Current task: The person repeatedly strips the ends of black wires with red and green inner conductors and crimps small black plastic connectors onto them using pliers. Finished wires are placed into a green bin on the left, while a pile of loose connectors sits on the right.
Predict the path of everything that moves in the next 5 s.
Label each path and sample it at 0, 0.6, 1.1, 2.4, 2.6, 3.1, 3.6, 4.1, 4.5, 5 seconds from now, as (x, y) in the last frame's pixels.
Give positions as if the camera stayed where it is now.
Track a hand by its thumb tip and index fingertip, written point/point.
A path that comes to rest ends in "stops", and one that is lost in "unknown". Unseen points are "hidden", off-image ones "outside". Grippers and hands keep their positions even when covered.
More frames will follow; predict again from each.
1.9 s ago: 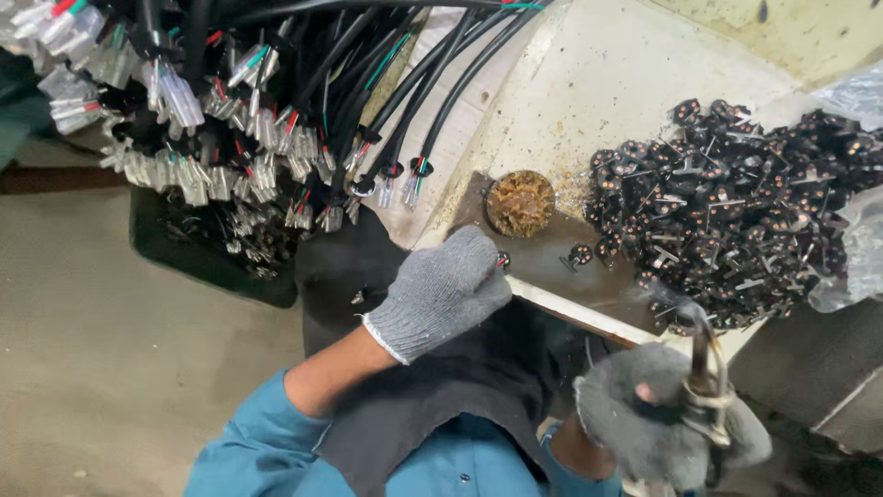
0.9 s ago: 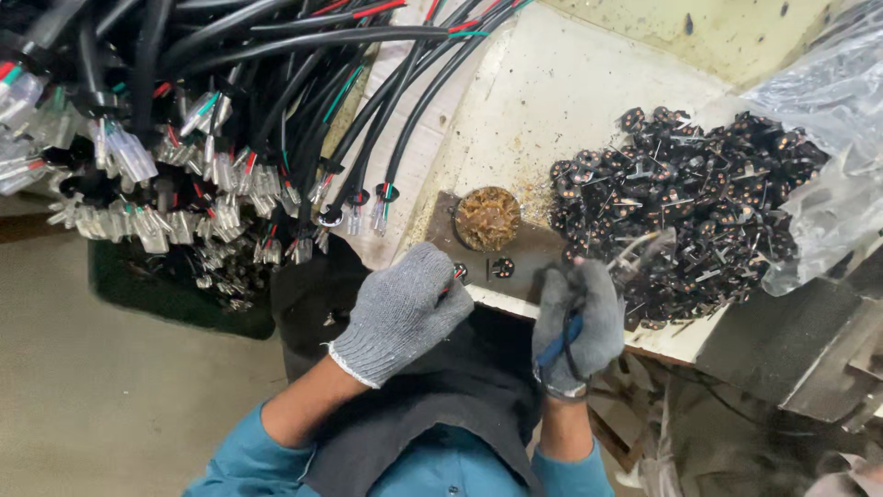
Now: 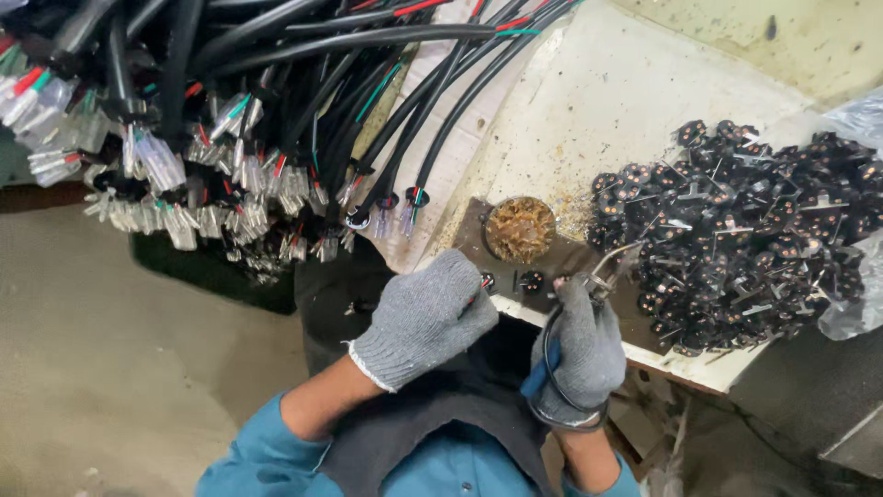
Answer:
blue-handled soldering iron: (568, 320) (637, 296) (574, 327) (561, 316) (557, 318) (569, 313) (574, 303) (591, 337) (584, 365) (655, 348)
black cable with red and green leads: (419, 297) (420, 296) (420, 295) (418, 294) (417, 292) (394, 319) hidden hidden hidden hidden
black cable with red and green leads: hidden hidden hidden hidden hidden hidden hidden (385, 78) (453, 356) (456, 345)
small round black connector: hidden (595, 274) (595, 274) (562, 279) (561, 278) (578, 281) stops
left hand: (489, 307)/(469, 296) (487, 300)/(465, 293) (491, 301)/(469, 291) (489, 292)/(469, 289) (485, 285)/(466, 280) (440, 318)/(437, 285) unknown
right hand: (563, 310)/(560, 281) (622, 288)/(639, 281) (557, 308)/(579, 298) (554, 304)/(556, 278) (550, 303)/(552, 275) (555, 291)/(560, 281) (567, 286)/(577, 276) (583, 325)/(594, 321) (555, 346)/(590, 330) (553, 329)/(598, 319)

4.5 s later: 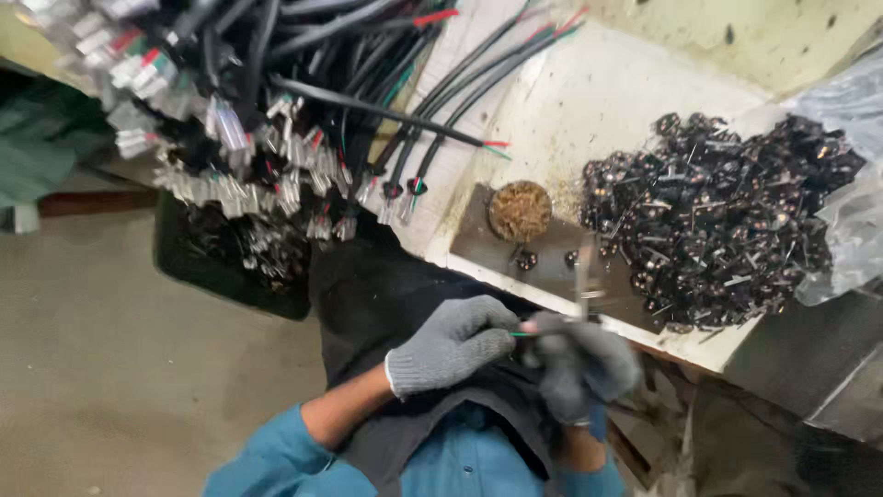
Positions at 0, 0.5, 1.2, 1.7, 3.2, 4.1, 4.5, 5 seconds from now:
blue-handled soldering iron: (585, 345) (650, 327) (582, 322) (586, 326) (565, 356) (576, 356) (592, 357) (572, 362)
black cable with red and green leads: (462, 341) (464, 330) (467, 317) (468, 335) (433, 295) stops
left hand: (510, 335)/(517, 330) (508, 323)/(506, 315) (504, 303)/(502, 293) (512, 330)/(510, 320) (515, 298)/(501, 279) (519, 307)/(500, 291) stops
right hand: (557, 329)/(589, 312) (556, 314)/(597, 302) (523, 322)/(557, 298) (531, 321)/(576, 288) (553, 344)/(561, 328) (564, 343)/(567, 325) (574, 345)/(578, 322) (557, 347)/(564, 330)

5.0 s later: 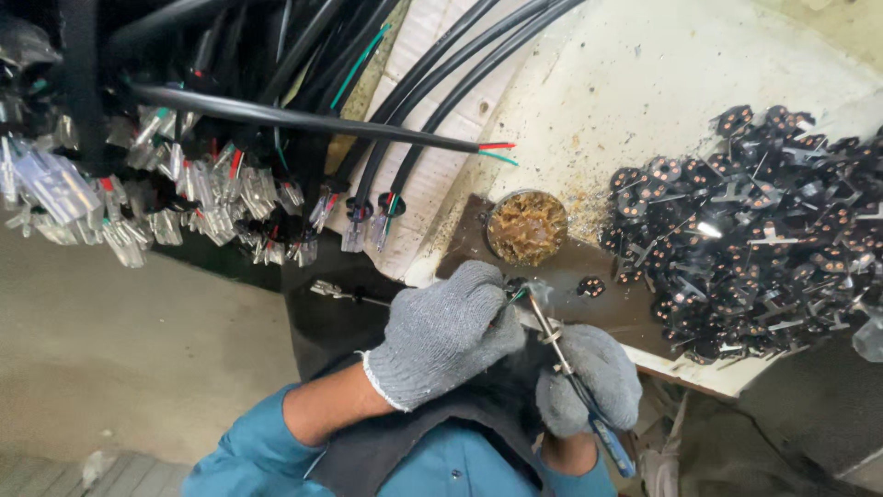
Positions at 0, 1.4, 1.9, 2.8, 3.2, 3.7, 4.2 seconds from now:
blue-handled soldering iron: (574, 380) (645, 367) (620, 358) (658, 404) (619, 347) (638, 364) (602, 372)
black cable with red and green leads: (414, 305) (414, 296) (413, 298) (416, 293) (411, 306) (425, 315) (449, 339)
small round black connector: (517, 290) (519, 292) (510, 298) (510, 298) (504, 303) (508, 307) (530, 341)
left hand: (520, 325)/(497, 310) (518, 300)/(498, 291) (500, 293)/(487, 294) (504, 307)/(482, 294) (497, 314)/(476, 298) (497, 328)/(486, 295) (511, 362)/(512, 340)
right hand: (558, 364)/(567, 339) (618, 343)/(628, 317) (590, 307)/(620, 293) (612, 355)/(670, 333) (607, 342)/(613, 321) (617, 368)/(644, 328) (543, 362)/(603, 350)

